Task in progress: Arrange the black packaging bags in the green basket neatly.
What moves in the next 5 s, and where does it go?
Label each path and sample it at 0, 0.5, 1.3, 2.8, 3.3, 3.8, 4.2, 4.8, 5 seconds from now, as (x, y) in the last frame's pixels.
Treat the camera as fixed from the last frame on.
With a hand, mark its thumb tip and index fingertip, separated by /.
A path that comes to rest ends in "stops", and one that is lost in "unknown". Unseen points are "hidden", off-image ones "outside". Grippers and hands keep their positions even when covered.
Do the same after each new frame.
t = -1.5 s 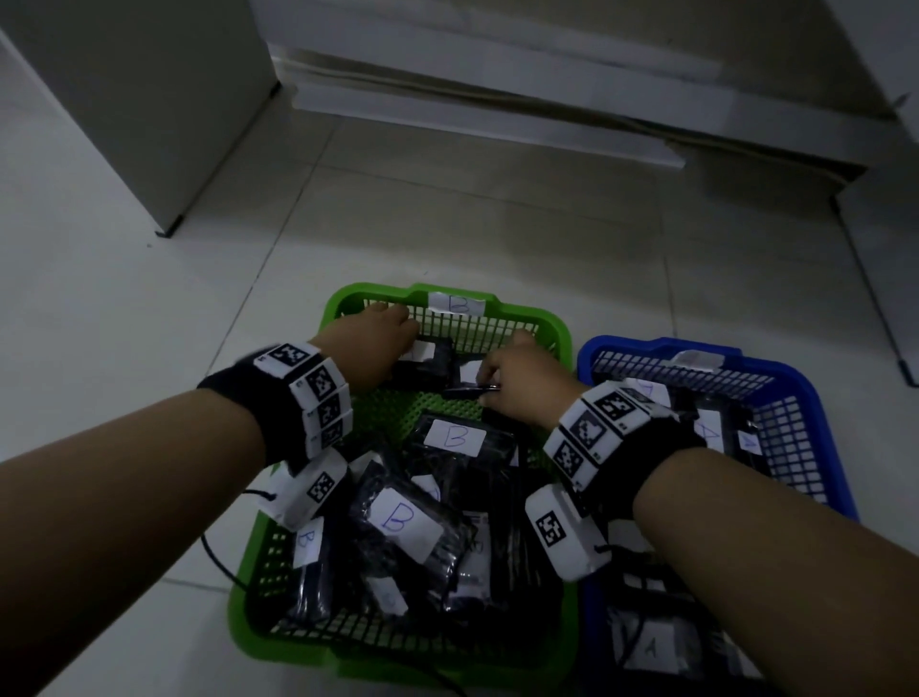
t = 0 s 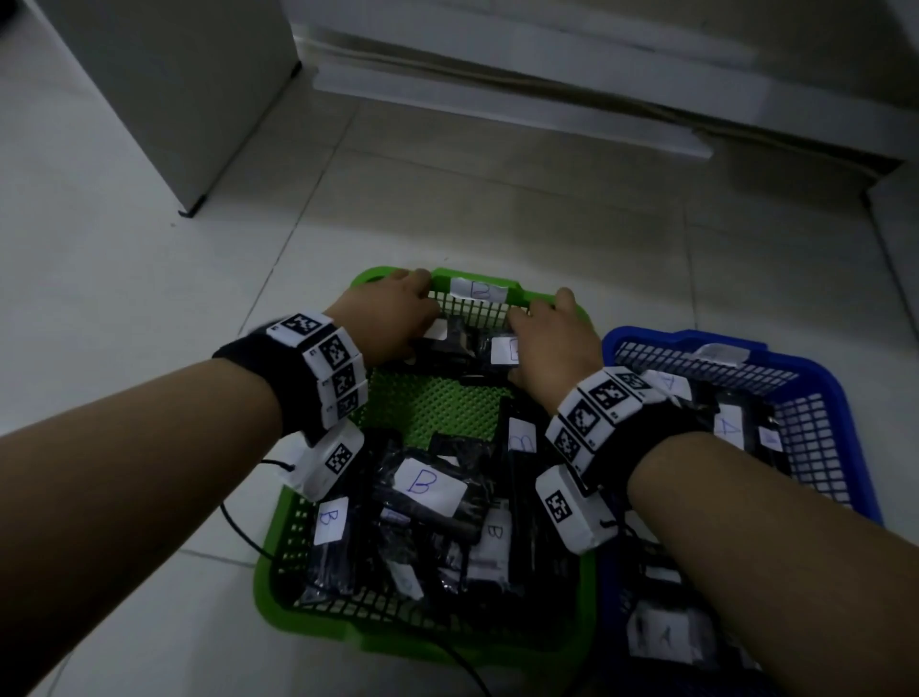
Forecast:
black bag with white label: (444, 339) (447, 336) (425, 364) (425, 364) hidden hidden hidden hidden hidden
black bag with white label: (500, 351) (490, 351) hidden (518, 369) hidden hidden hidden hidden hidden
wide black bag labeled B: (429, 489) (429, 489) (433, 327) stops
black bag labeled B: (520, 435) (520, 435) (522, 349) stops
black bag labeled B: hidden hidden (505, 506) (505, 506) (505, 506) (505, 506) (505, 506) (494, 505) (482, 458)
black bag labeled B: (332, 536) (332, 536) (332, 536) (325, 525) (387, 417) (409, 406) (420, 406) (401, 403) (404, 398)
left hand: (411, 353)/(419, 323) (423, 396)/(421, 386) (409, 316)/(414, 291) (385, 443)/(413, 436) (387, 376)/(403, 352) (387, 382)/(396, 361) (376, 417)/(399, 413) (397, 376)/(408, 355) (392, 371)/(404, 352)
right hand: (522, 358)/(516, 318) (497, 387)/(494, 376) (568, 342)/(572, 300) (529, 437)/(501, 425) (502, 386)/(492, 372) (503, 418)/(485, 430) (516, 444)/(483, 432) (493, 485)/(488, 452) (490, 428)/(485, 409)

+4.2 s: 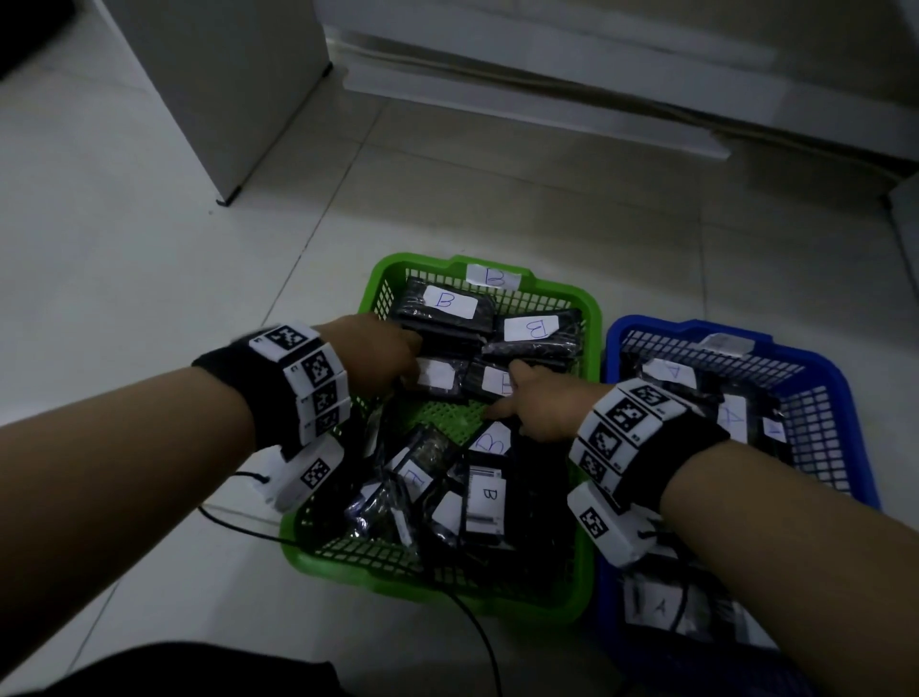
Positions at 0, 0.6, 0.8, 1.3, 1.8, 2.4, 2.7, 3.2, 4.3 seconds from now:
black bag with barcode B label: (485, 500) (485, 500) (485, 500) (485, 500) (492, 518) (508, 424) (505, 436) (487, 448) (514, 442)
black bag labeled B: (491, 440) (499, 450) (490, 412) (487, 384) (508, 386) stops
small shiny black bag: (418, 467) (418, 467) (418, 467) (418, 467) (398, 460) (439, 425) (437, 429) (428, 429) (428, 429)
narrow black bag labeled B: (399, 520) (399, 520) (399, 520) (399, 520) (399, 520) (399, 520) (399, 520) (390, 509) (459, 437)
left hand: (393, 391)/(415, 389) (414, 353)/(425, 335) (409, 348)/(421, 332) (414, 381)/(430, 371) (431, 438)/(445, 408) (416, 411)/(436, 398) (410, 424)/(437, 407) (403, 460)/(428, 444) (400, 338)/(411, 309)
right hand: (524, 423)/(494, 412) (500, 460)/(497, 430) (499, 406)/(495, 389) (512, 403)/(492, 394) (486, 493)/(492, 469) (539, 396)/(536, 380) (542, 402)/(530, 408) (483, 475)/(492, 470) (528, 356)/(524, 351)

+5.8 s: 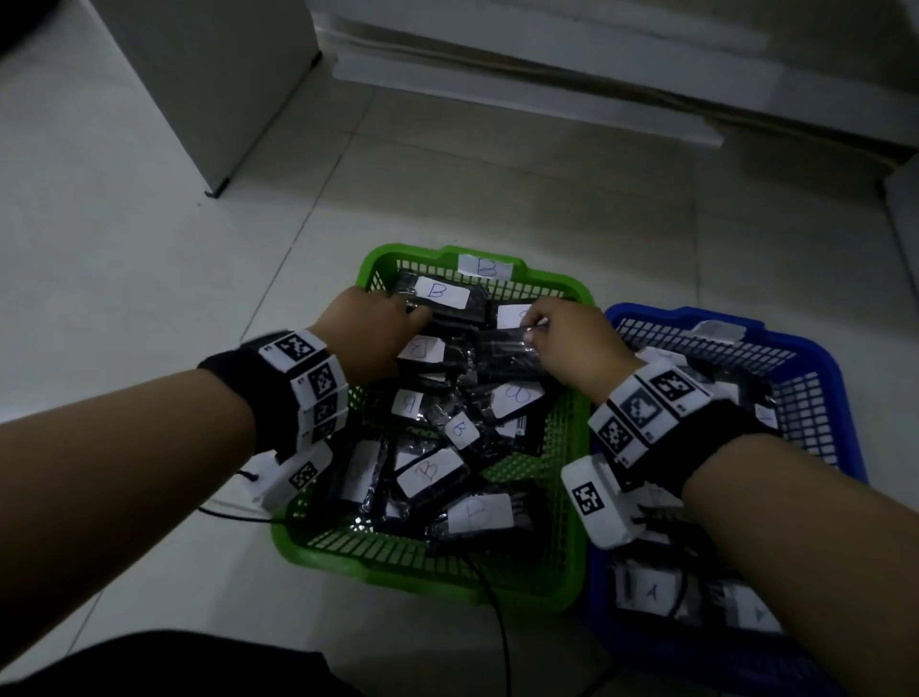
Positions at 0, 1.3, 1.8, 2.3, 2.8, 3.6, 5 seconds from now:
black bag labeled B: (508, 354) (489, 361) (498, 365) (500, 370) (510, 372) stops
narrow black bag labeled B: (459, 428) (427, 419) (430, 410) hidden hidden hidden hidden
black bag with red B: (429, 474) (429, 474) (429, 474) (429, 474) (425, 477) (401, 405) (427, 460)
long black bag with white label: (481, 516) (481, 516) (481, 516) (481, 516) (481, 516) (488, 444) (483, 470)
left hand: (397, 366)/(412, 317) (386, 413)/(412, 396) (430, 380)/(450, 371) (471, 368)/(497, 365) (419, 490)/(458, 450) (406, 389)/(420, 361) (337, 452)/(365, 448)
right hand: (529, 331)/(524, 326) (518, 362)/(503, 354) (518, 384)/(503, 380) (531, 414)/(523, 401) (499, 469)/(493, 447) (519, 424)/(511, 418) (435, 472)/(432, 429)

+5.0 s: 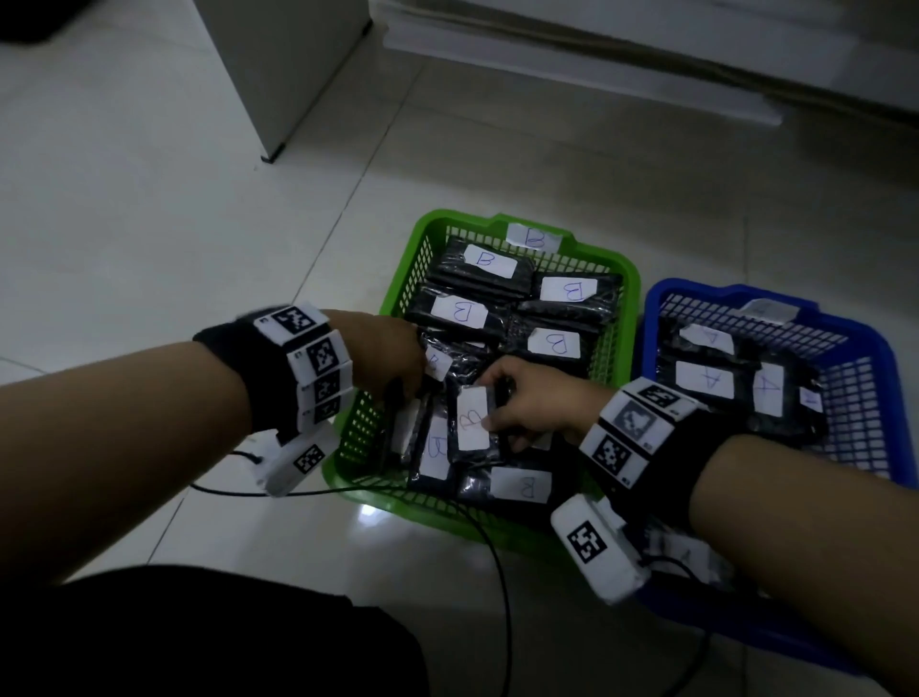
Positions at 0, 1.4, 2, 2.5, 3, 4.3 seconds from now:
black bag labeled B: (551, 343) (525, 334) (549, 345) (538, 344) (531, 335) (552, 337)
black bag labeled B: (458, 312) (476, 316) (463, 318) (463, 318) (480, 319) (474, 312)
black bag with red B: (472, 420) (445, 448) stops
left hand: (389, 406)/(412, 406) (445, 340)/(460, 341) (483, 288)/(491, 255) (479, 316)/(486, 268) (455, 371)/(455, 347) (443, 357)/(458, 337)
right hand: (481, 430)/(478, 391) (523, 341)/(513, 343) (581, 330)/(574, 280) (550, 422)/(539, 366) (545, 379)/(544, 340) (554, 398)/(531, 369)

